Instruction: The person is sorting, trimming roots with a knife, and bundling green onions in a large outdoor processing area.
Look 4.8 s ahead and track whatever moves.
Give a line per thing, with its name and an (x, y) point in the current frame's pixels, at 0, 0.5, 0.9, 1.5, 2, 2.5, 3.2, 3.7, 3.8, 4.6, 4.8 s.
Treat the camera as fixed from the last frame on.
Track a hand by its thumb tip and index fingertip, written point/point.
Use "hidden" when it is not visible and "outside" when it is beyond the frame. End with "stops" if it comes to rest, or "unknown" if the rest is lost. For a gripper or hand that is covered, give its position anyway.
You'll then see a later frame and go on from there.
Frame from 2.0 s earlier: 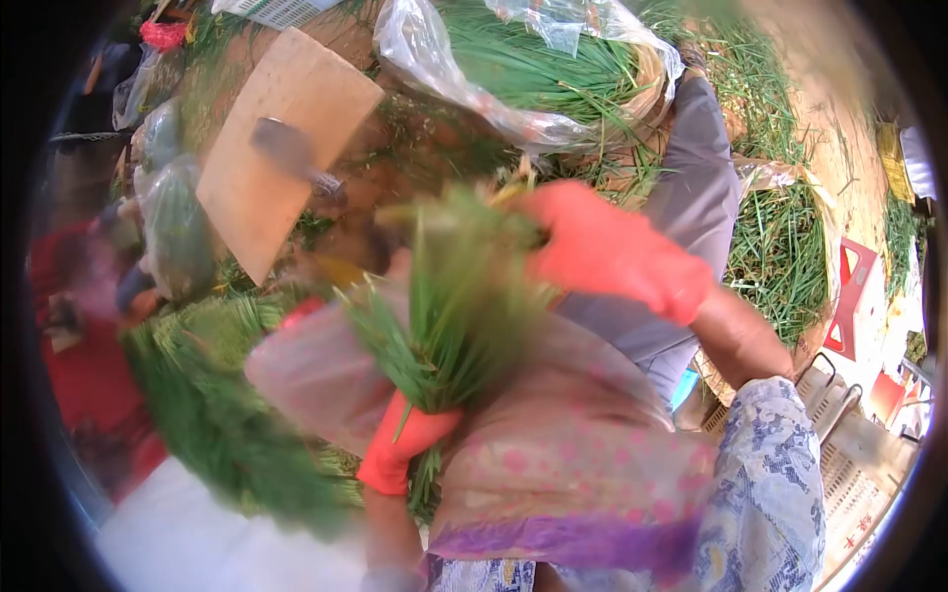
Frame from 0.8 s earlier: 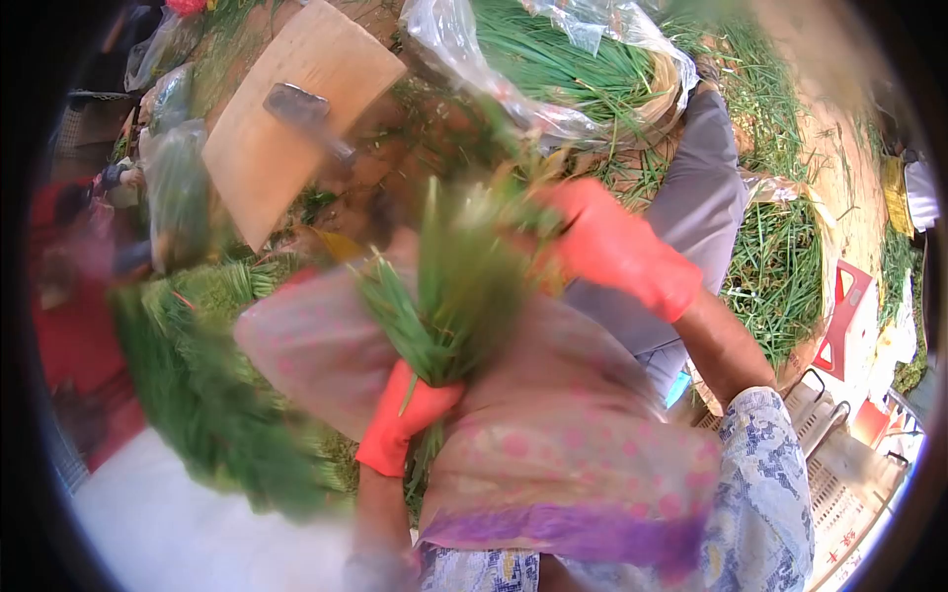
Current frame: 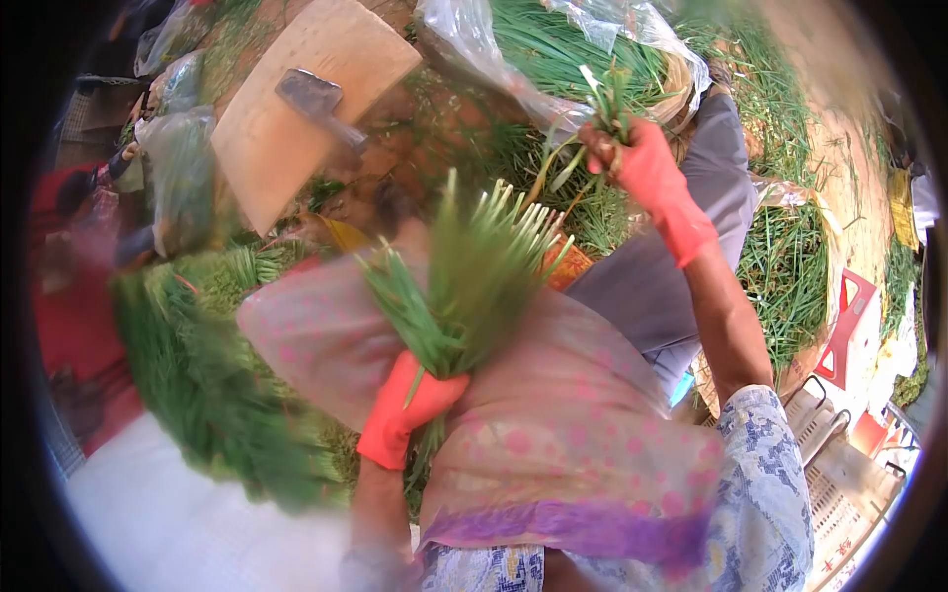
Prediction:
bunch of green onions: (456, 299) (447, 306) (459, 306) (451, 301) (461, 301) (460, 299) (466, 322) (469, 323) (468, 325) (458, 318) (455, 323)
handful of wilted onion leaves: (604, 118) (477, 247) (510, 176) (480, 225) (562, 119) (556, 139) (471, 207) (431, 161) (432, 206) hidden hidden
left hand: (461, 370)/(467, 341) (467, 358)/(470, 328) (460, 367)/(466, 338) (466, 360)/(469, 334) (456, 368)/(455, 352) (455, 366)/(454, 343) (423, 384)/(452, 339) (409, 386)/(444, 335) (403, 388)/(439, 340) (380, 393)/(427, 341) (382, 383)/(423, 339)
right hand: (589, 144)/(581, 143) (504, 305)/(477, 289) (493, 213)/(478, 195) (488, 311)/(486, 289) (576, 136)/(582, 124) (556, 165)/(550, 157) (496, 224)/(484, 212) (440, 208)/(465, 209) (435, 252)/(471, 242) (533, 190)/(518, 160) (489, 236)/(473, 222)

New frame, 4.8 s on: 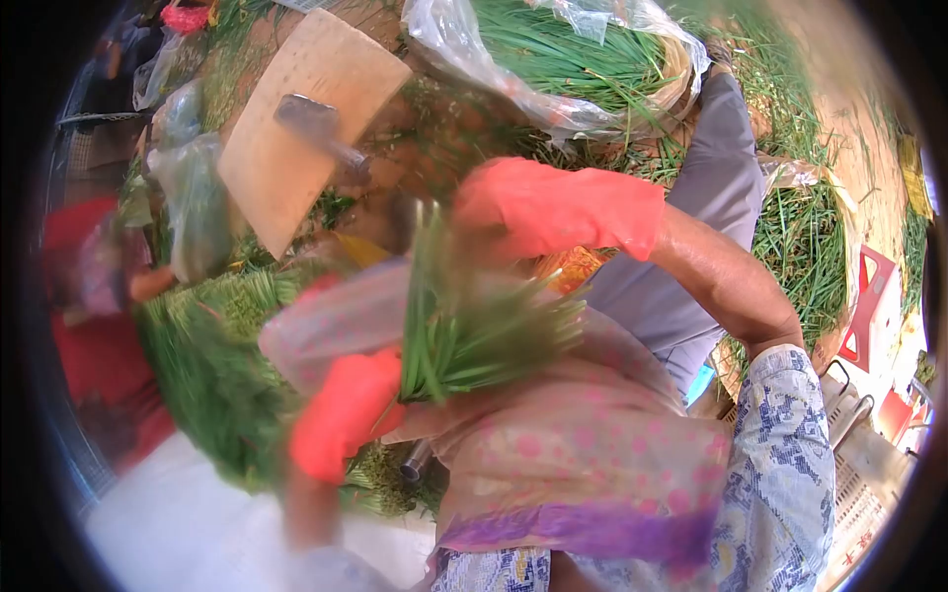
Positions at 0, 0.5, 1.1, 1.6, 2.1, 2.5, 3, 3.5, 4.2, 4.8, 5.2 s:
bunch of green onions: (462, 337) (455, 332) (454, 332) (450, 323) (440, 324) (446, 322) (442, 322) (427, 314) (394, 294) (335, 239) (319, 232)
left hand: (396, 399)/(432, 355) (397, 385)/(427, 356) (387, 384)/(412, 351) (396, 386)/(427, 353) (390, 392)/(415, 352) (380, 393)/(419, 347) (370, 395)/(407, 345) (355, 363)/(370, 338) (310, 348)/(359, 265) (244, 319)/(269, 219) (238, 324)/(234, 230)
right hand: (481, 257)/(467, 242) (521, 154)/(520, 157) (508, 208)/(494, 200) (475, 254)/(461, 261) (556, 169)/(552, 153) (463, 222)/(437, 200) (442, 140)/(446, 152) (415, 218)/(420, 219) (469, 257)/(465, 261) (518, 215)/(502, 172) (452, 224)/(435, 211)

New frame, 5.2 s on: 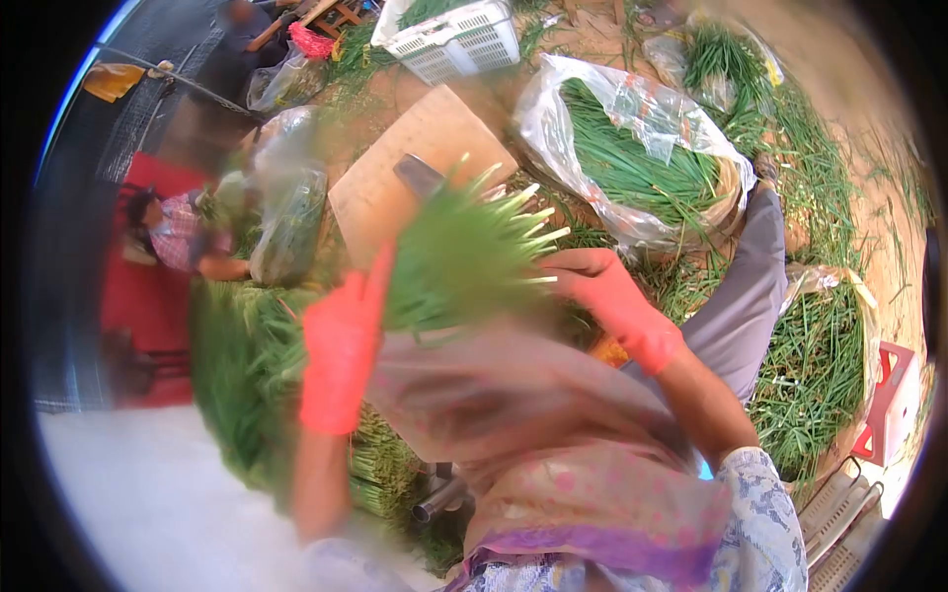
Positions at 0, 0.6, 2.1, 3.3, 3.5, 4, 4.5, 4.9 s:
bunch of green onions: (444, 266) (508, 228) (525, 268) (563, 305) (571, 307) (570, 298) (564, 280) (575, 283)
left hand: (352, 313)/(386, 241) (436, 237)/(461, 191) (511, 344)/(537, 333) (569, 396)/(575, 374) (576, 397)/(583, 370) (576, 391)/(586, 347) (577, 371)/(581, 334) (581, 379)/(587, 343)
right hand: (544, 282)/(532, 273) (508, 263)/(471, 269) (606, 171)/(608, 166) (642, 274)/(631, 234) (665, 306)/(654, 274) (682, 301)/(667, 288) (662, 222)/(649, 213) (622, 260)/(617, 266)

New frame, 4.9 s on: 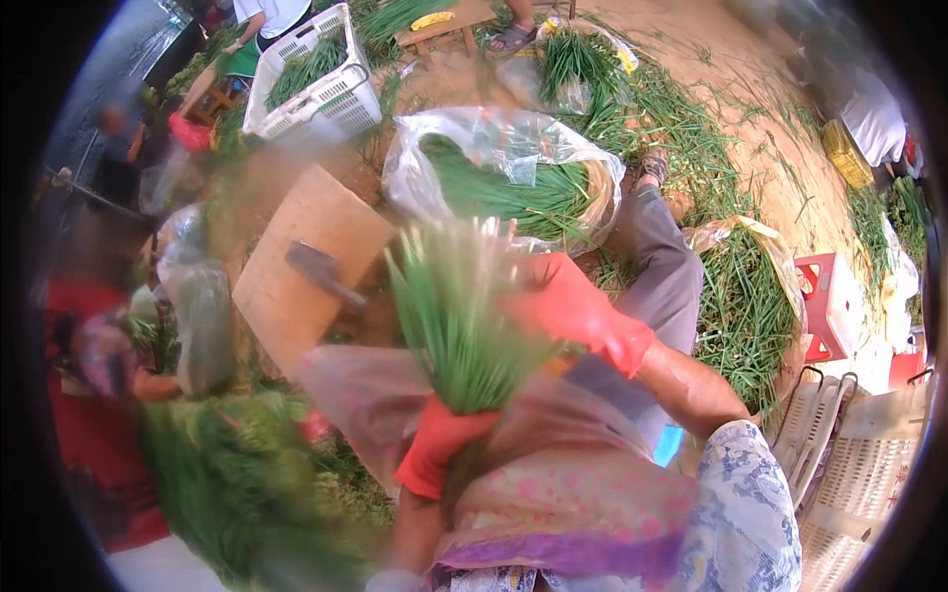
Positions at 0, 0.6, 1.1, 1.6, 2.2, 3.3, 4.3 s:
bunch of green onions: (467, 329) (454, 356) (448, 356) (459, 353) (457, 357) (461, 351) (483, 343)
left hand: (500, 409)/(494, 377) (475, 446)/(475, 405) (483, 434)/(474, 385) (474, 438)/(474, 387) (479, 446)/(474, 391) (488, 426)/(486, 376) (485, 429)/(490, 375)
right hand: (495, 301)/(493, 307) (583, 228)/(584, 225) (489, 326)/(473, 313) (548, 224)/(542, 231) (517, 302)/(504, 288) (507, 328)/(506, 318) (581, 274)/(566, 261)

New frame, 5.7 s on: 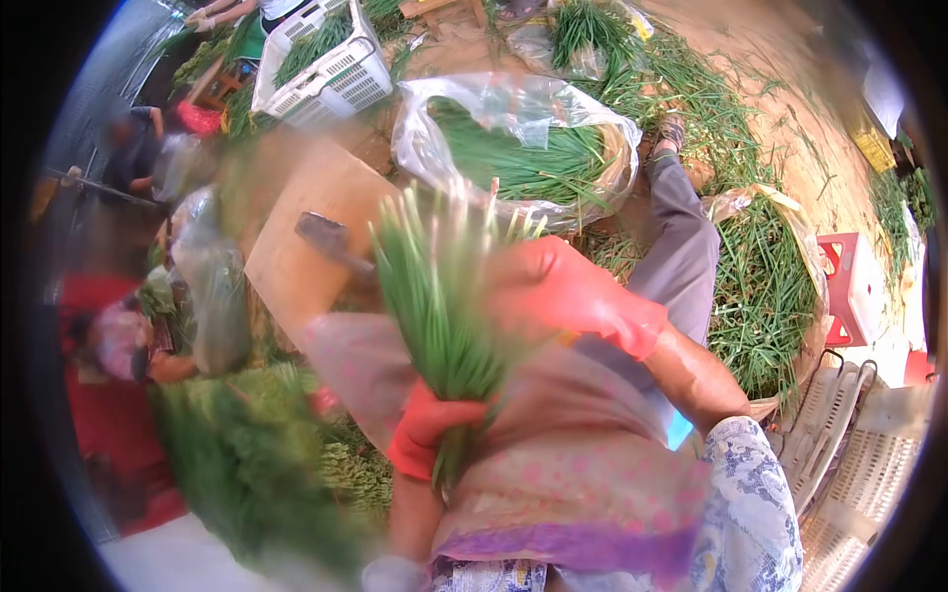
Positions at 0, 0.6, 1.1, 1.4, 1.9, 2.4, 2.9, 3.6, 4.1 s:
bunch of green onions: (447, 318) (450, 313) (453, 309) (463, 316) (481, 337) (461, 336) (439, 350) (444, 347) (453, 324)
left hand: (483, 406)/(485, 355) (481, 394)/(474, 346) (483, 393)/(476, 344) (491, 410)/(494, 353) (493, 419)/(497, 367) (470, 421)/(468, 363) (457, 438)/(457, 359) (454, 425)/(454, 357) (456, 403)/(459, 358)
right hand: (488, 311)/(480, 304) (634, 207)/(628, 187) (519, 329)/(510, 302) (506, 324)/(503, 316) (560, 286)/(556, 281) (597, 223)/(589, 209) (489, 318)/(475, 296) (486, 305)/(478, 292) (557, 305)/(514, 268)

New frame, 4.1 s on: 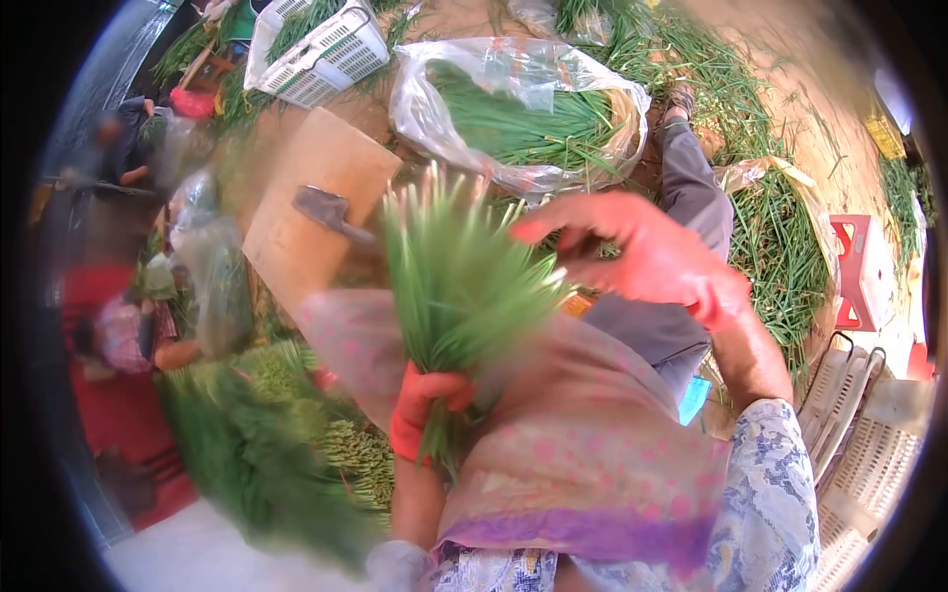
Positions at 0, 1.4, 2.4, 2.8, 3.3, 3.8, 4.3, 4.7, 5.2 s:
bunch of green onions: (456, 296) (467, 279) (481, 241) (470, 249) (406, 254) (369, 292) (372, 268) (312, 257) (377, 300)
left hand: (461, 381)/(463, 332) (439, 348)/(452, 339) (485, 348)/(472, 274) (436, 311)/(440, 267) (316, 260)/(379, 194) (303, 256)/(347, 200) (340, 191)/(380, 151) (259, 191)/(289, 120) (360, 310)/(357, 292)
right hand: (571, 274)/(523, 234) (544, 278)/(540, 275) (511, 292)/(490, 235) (557, 233)/(527, 188) (492, 187)/(426, 89) (474, 267)/(397, 292) (430, 324)/(383, 318) (379, 337)/(341, 325) (400, 349)/(377, 323)

